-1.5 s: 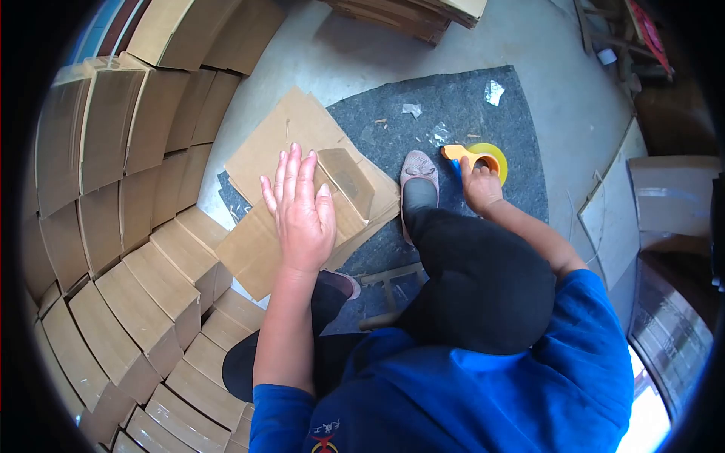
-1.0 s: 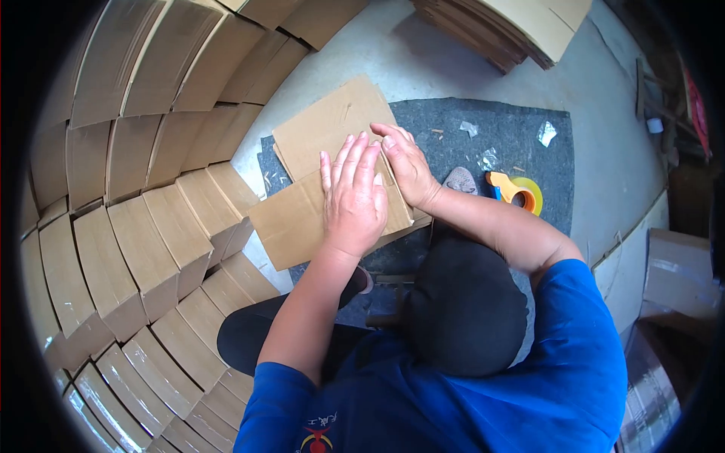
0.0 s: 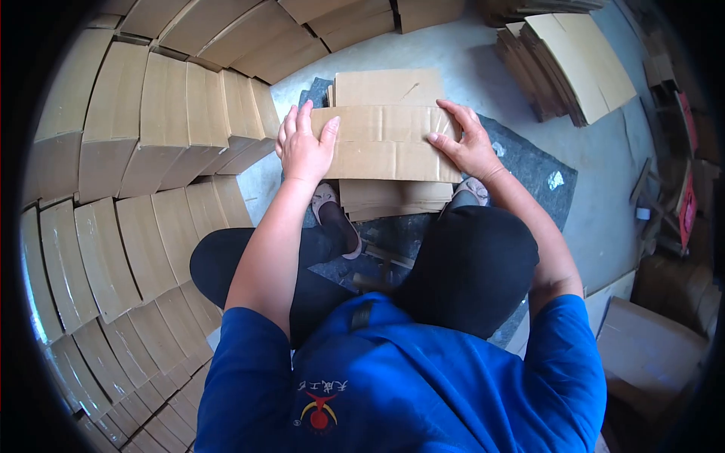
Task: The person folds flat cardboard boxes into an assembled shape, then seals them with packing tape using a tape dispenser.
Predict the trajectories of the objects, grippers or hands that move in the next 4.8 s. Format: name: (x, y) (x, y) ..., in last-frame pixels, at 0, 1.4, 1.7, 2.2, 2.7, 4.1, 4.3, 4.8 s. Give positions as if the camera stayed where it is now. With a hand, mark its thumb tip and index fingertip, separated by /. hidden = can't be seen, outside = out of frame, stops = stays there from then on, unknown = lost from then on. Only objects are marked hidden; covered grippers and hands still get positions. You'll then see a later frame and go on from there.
brown cardboard box: (385, 144) (410, 113) (427, 104) (459, 25) (445, 9) (423, 123) (409, 141) (417, 121)
left hand: (338, 122)/(307, 104) (392, 162)/(390, 166) (397, 137)/(398, 136) (441, 78)/(436, 83) (410, 79)/(413, 77) (357, 157)/(369, 163) (344, 153)/(365, 159) (353, 162)/(371, 168)
right hand: (431, 138)/(440, 103) (487, 118)/(472, 123) (498, 143)/(488, 139) (540, 95)/(519, 82) (545, 67)/(542, 64) (458, 121)/(459, 101) (500, 104)/(498, 91) (464, 159)/(442, 147)

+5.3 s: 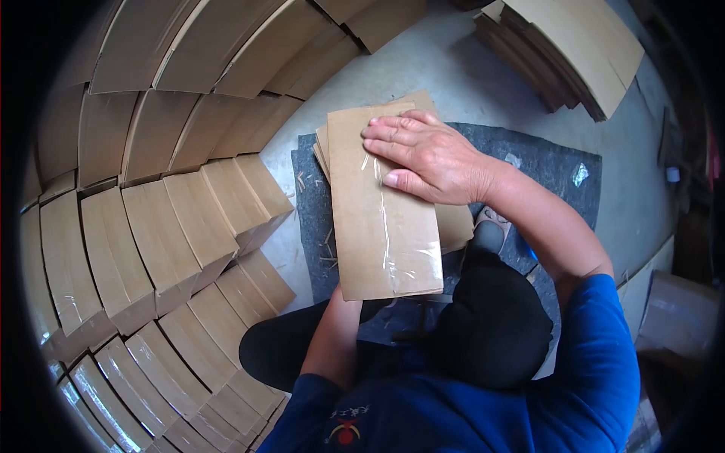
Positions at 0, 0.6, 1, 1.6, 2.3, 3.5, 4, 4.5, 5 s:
brown cardboard box: (383, 202) (418, 78) outside outside outside stops
brown cardboard box: (451, 215) (451, 215) (451, 215) (398, 184) (405, 186) (368, 282) (359, 277) (345, 277) (359, 267)
left hand: (366, 216)/(381, 210) (336, 171)/(360, 160) outside (361, 227)/(349, 220) (389, 238)/(385, 240) (358, 310)/(355, 305) (319, 265)/(317, 243) (310, 256)/(309, 234) (364, 301)/(364, 282)
right hand: (387, 178)/(371, 139) (587, 177)/(558, 126) outside outside (422, 217)/(441, 207) (391, 270)/(395, 225) (421, 286)/(428, 252) (414, 288)/(415, 248) (420, 273)/(425, 234)

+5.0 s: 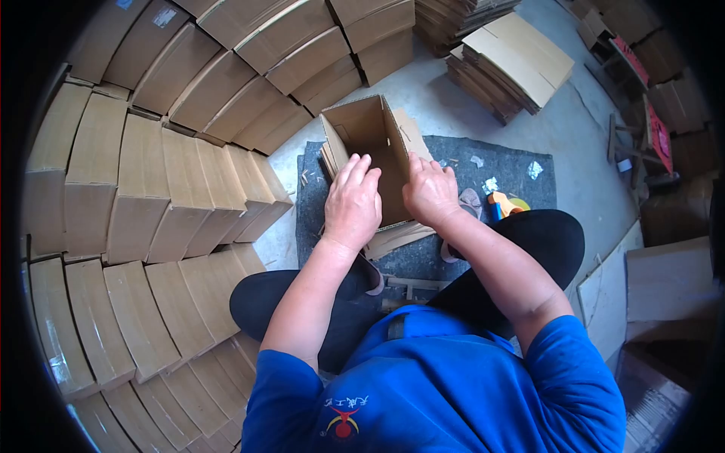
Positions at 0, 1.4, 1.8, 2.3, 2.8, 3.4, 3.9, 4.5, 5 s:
left hand: (374, 187)/(375, 171) (370, 113)/(359, 79) (370, 166)/(368, 141) (360, 162)/(327, 142) (356, 166)/(355, 140) (360, 132)/(342, 102) (384, 148)/(377, 129) (386, 152)/(374, 128) (378, 157)/(377, 152)
right hand: (413, 186)/(414, 155) (413, 191)/(414, 179) (407, 189)/(406, 174) (403, 189)/(401, 179) (399, 197)/(396, 183) (387, 208)/(382, 191) (393, 176)/(389, 168) (363, 120)/(358, 114) (356, 125)/(349, 115)

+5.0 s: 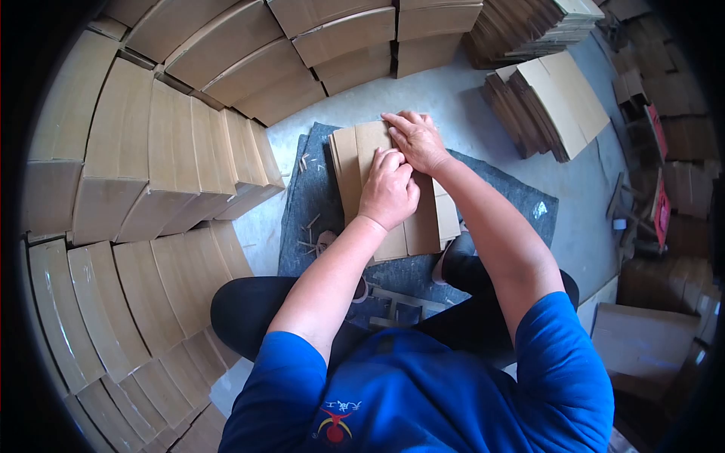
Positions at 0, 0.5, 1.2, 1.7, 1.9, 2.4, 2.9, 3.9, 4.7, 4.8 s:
brown cardboard box: (397, 193) (396, 190) (394, 180) (404, 174) (400, 172) (401, 172) (393, 173) stops
blue and orange tape dispenser: (514, 247) (514, 247) (514, 247) (514, 247) (515, 245) (521, 232) (500, 193) (443, 124) stops
left hand: (410, 179)/(411, 172) (427, 251)/(417, 213) (390, 236)/(402, 224) (413, 227)/(422, 214) (411, 229)/(421, 214) (423, 223)/(422, 207) (472, 174)/(475, 173) (337, 136)/(335, 139) (351, 140)/(353, 141) (352, 139)/(353, 141)
right hand: (390, 131)/(384, 116) (391, 133)/(388, 117) (396, 162)/(389, 120) (494, 183)/(505, 169) (501, 256)/(512, 251) (509, 257)/(522, 244) (512, 241)/(515, 207) (456, 117)/(471, 122) (457, 120)/(472, 131) (455, 120)/(471, 131)

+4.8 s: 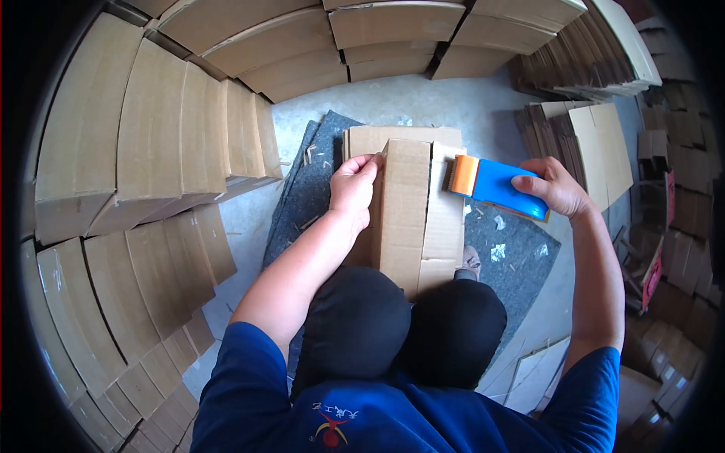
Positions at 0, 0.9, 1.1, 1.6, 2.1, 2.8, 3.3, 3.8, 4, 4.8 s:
brown cardboard box: (417, 213) (423, 215) (423, 212) (422, 213) (421, 209) (422, 209) (419, 212) (420, 215) (415, 217) (433, 244)
blue and orange tape dispenser: (496, 187) (513, 183) (514, 179) (520, 171) (535, 173) (539, 182) (520, 173) (502, 190) (505, 194) (600, 330)
left hand: (378, 156)/(379, 157) (466, 141)/(463, 147) (461, 147)/(463, 149) (461, 152)/(470, 151) (453, 151)/(469, 153) (451, 150)/(470, 152) (451, 150)/(468, 152) (454, 167)/(454, 129) (448, 158)/(439, 126) (557, 226)/(531, 228)
right hand: (514, 181)/(518, 188) (515, 182)/(515, 185) (513, 178)/(514, 186) (519, 172)/(520, 182) (545, 174)/(544, 183) (545, 184)/(541, 190) (490, 181)/(502, 185) (466, 201)/(470, 168) (471, 199)/(466, 172) (597, 316)/(589, 273)

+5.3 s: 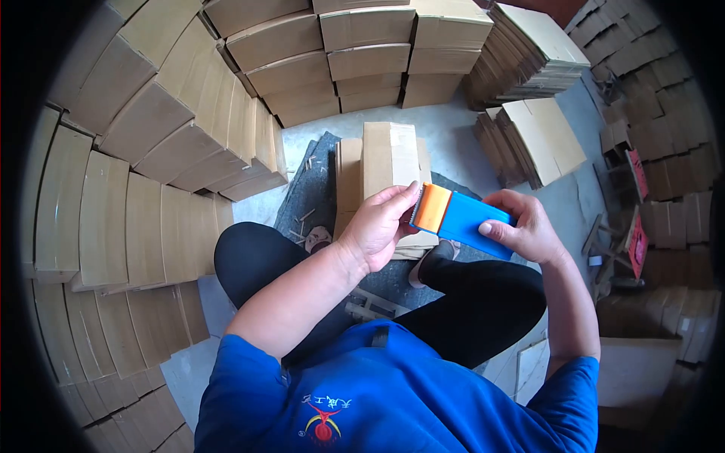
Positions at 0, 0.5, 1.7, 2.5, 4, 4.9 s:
brown cardboard box: (391, 170) (391, 170) (394, 164) hidden (405, 185) (396, 177)
blue and orange tape dispenser: (464, 221) (463, 215) (446, 207) (466, 214) (491, 218) (459, 217)
left hand: (413, 180)/(426, 191) (341, 197)/(345, 201) (412, 222)/(401, 182) unknown
right hand: (480, 228)/(483, 206) (467, 212)/(476, 208) (448, 203)/(457, 205) (462, 212)/(477, 211) (460, 227)/(464, 203) (467, 238)/(469, 202)

